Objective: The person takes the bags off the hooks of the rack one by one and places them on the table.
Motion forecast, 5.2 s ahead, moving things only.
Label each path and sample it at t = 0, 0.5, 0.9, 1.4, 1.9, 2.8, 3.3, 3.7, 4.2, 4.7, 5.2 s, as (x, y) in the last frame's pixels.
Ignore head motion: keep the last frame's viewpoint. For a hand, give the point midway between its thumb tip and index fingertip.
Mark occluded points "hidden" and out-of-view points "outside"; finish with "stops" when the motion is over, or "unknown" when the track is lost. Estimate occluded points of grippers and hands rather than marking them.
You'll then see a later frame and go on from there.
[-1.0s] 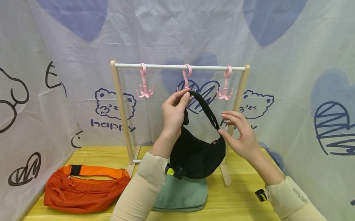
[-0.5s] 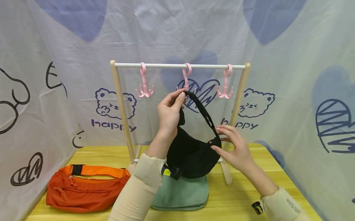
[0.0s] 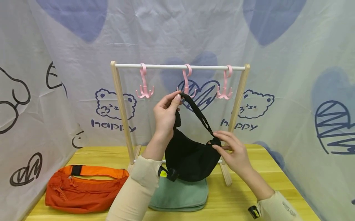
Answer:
black crescent bag: (192, 157) (192, 159) (190, 161) (190, 162) (190, 163) (196, 164) (198, 166) (198, 166) (199, 168) (201, 168) (208, 169)
left hand: (179, 94) (172, 100) (166, 105) (163, 113) (164, 121) (171, 135) (163, 144) (160, 149) (159, 150) (159, 148) (164, 146)
right hand: (211, 140) (214, 140) (214, 138) (215, 136) (217, 133) (217, 128) (218, 128) (218, 128) (222, 131) (231, 135) (241, 136)

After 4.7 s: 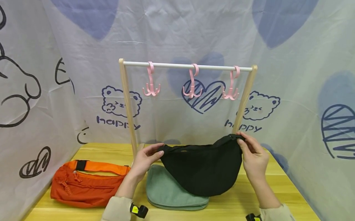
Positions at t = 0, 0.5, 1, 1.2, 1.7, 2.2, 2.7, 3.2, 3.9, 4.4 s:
black crescent bag: (205, 168) (212, 169) (221, 171) (225, 170) (237, 172) (248, 174) (258, 177) (267, 181) (269, 189) (267, 193)
left hand: (163, 146) (169, 145) (180, 144) (185, 142) (196, 143) (207, 145) (218, 148) (228, 153) (229, 157) (226, 161)
right hand: (236, 135) (246, 137) (256, 139) (260, 140) (270, 141) (278, 143) (287, 144) (291, 148) (288, 155) (282, 160)

